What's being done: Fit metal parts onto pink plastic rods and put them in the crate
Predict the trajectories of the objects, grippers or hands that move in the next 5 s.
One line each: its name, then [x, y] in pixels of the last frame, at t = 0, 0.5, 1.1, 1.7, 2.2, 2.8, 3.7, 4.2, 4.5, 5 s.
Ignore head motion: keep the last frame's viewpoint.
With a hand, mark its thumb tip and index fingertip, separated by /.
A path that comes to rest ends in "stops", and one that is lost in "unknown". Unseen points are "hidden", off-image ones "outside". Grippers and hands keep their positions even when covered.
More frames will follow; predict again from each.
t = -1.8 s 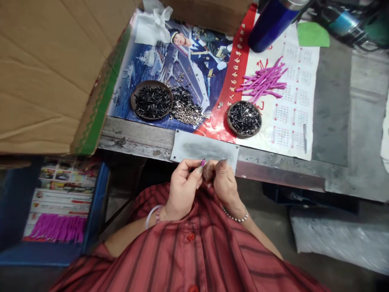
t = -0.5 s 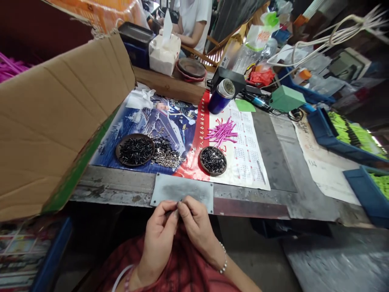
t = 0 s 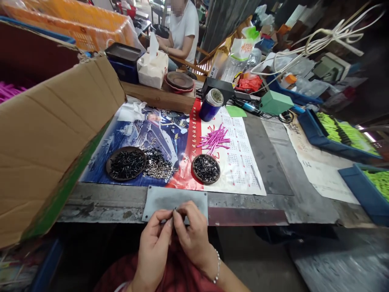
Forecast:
pink plastic rod: [173, 213] [175, 211] [169, 213] [172, 212] [173, 212] [167, 214] [174, 216] [176, 217] [178, 217] [174, 224]
left hand: [173, 218]/[172, 215] [177, 213]/[174, 212] [171, 217]/[170, 212] [175, 217]/[173, 214] [174, 216]/[174, 215] [167, 219]/[168, 217] [175, 221]/[175, 220] [182, 220]/[182, 218] [178, 223]/[179, 220] [175, 225]/[176, 222]
right hand: [178, 212]/[176, 219] [184, 212]/[182, 216] [179, 217]/[172, 215] [177, 214]/[175, 215] [177, 212]/[176, 213] [169, 213]/[170, 216] [176, 213]/[177, 220] [183, 206]/[184, 220] [184, 211]/[181, 226] [180, 209]/[187, 202]

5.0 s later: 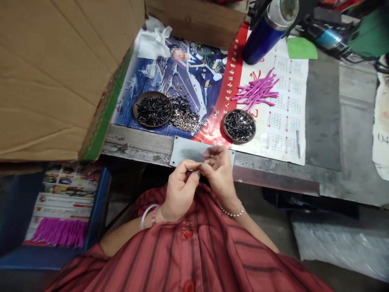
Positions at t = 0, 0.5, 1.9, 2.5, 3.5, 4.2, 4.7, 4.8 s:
pink plastic rod: [200, 169] hidden [214, 163] hidden [207, 158] [212, 154] [212, 157] [210, 157]
left hand: [202, 170]/[203, 168] [194, 154]/[198, 158] [214, 164]/[213, 162] [216, 175]/[212, 172] [211, 160]/[210, 160] [212, 156]/[211, 156] [212, 159]/[212, 158] [212, 160]/[211, 159]
right hand: [208, 157]/[213, 153] [236, 163]/[245, 159] [222, 169]/[217, 173] [211, 169]/[214, 183] [209, 155]/[211, 163] [215, 150]/[214, 155] [215, 154]/[214, 168] [212, 155]/[214, 170]

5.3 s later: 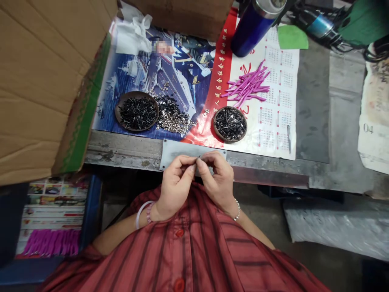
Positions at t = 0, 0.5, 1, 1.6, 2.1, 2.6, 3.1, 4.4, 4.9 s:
left hand: [198, 164]/[198, 162] [193, 163]/[193, 160] [196, 163]/[194, 159] [196, 160]/[193, 158] [196, 162]/[193, 159] [193, 166]/[191, 163] [190, 166]/[190, 162] [192, 166]/[192, 164] [192, 164]/[192, 162]
right hand: [200, 159]/[200, 165] [219, 152]/[211, 153] [201, 162]/[202, 155] [200, 161]/[196, 156] [199, 161]/[199, 160] [195, 163]/[195, 161] [192, 166]/[191, 163] [192, 165]/[195, 165] [190, 163]/[194, 163]

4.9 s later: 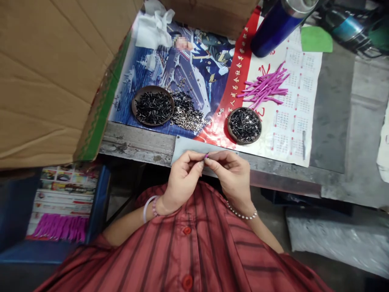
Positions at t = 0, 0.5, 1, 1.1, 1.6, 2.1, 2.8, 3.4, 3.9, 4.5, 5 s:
pink plastic rod: [205, 157] [213, 164] [217, 166] [215, 164] [215, 167] [214, 169] [216, 166] [212, 159] [214, 166] stops
left hand: [208, 161]/[207, 159] [213, 168]/[212, 167] [214, 170]/[215, 168] [214, 170]/[215, 168] [216, 172]/[216, 172] [213, 174]/[216, 172] [212, 171]/[216, 170] [209, 168]/[213, 165] [210, 173]/[213, 170] stops
right hand: [205, 160]/[209, 160] [213, 167]/[219, 165] [217, 167]/[219, 166] [215, 166]/[218, 167] [220, 165]/[216, 173] [221, 165]/[210, 177] [215, 169]/[215, 170] [214, 162]/[213, 163] [211, 168]/[214, 172] [218, 162]/[213, 175] [220, 161]/[212, 176]

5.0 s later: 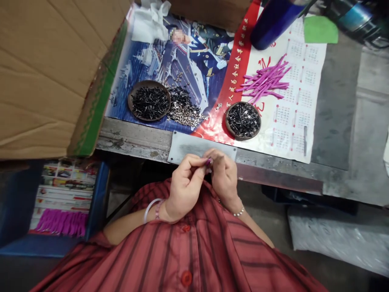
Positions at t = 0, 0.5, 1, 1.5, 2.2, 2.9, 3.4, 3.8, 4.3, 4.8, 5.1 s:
pink plastic rod: [208, 163] [206, 166] [241, 163] [229, 163] [208, 162] hidden hidden hidden [202, 166] stops
left hand: [207, 167]/[208, 165] [201, 168]/[206, 167] [219, 161]/[224, 166] [213, 154]/[216, 158] [208, 164]/[209, 162] [210, 171]/[209, 165] [204, 168]/[203, 164] [202, 170]/[204, 166] [197, 172]/[201, 167] [197, 173]/[202, 172] [197, 173]/[201, 172]
right hand: [214, 155]/[208, 171] [228, 153]/[227, 157] [251, 161]/[247, 165] [256, 164]/[250, 168] [213, 168]/[212, 170] [208, 157]/[211, 173] [204, 158]/[207, 152] [208, 159]/[209, 156] [210, 161]/[210, 166] [209, 163]/[211, 172] [208, 163]/[211, 172]

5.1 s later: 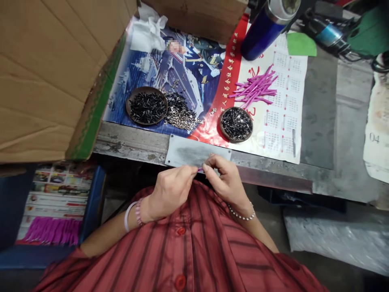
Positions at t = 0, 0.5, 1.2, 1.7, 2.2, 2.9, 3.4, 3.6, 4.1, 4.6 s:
pink plastic rod: [199, 169] [194, 164] [196, 168] [197, 171] [200, 172] [195, 166] [192, 172] [190, 172] [177, 180] [169, 180]
left hand: [194, 174]/[198, 173] [193, 166]/[195, 165] [193, 172]/[195, 170] [192, 177]/[196, 171] [194, 178]/[201, 174] [194, 171]/[196, 166] [195, 173]/[196, 171] [193, 172]/[194, 169] [188, 172]/[191, 172] [176, 176]/[183, 171]
right hand: [204, 164]/[208, 172] [205, 155]/[200, 169] [196, 162]/[196, 174] [204, 163]/[205, 170] [204, 167]/[207, 175] [198, 160]/[198, 170] [213, 155]/[203, 169] [210, 159]/[202, 169] [210, 157]/[208, 161] [191, 160]/[191, 160]

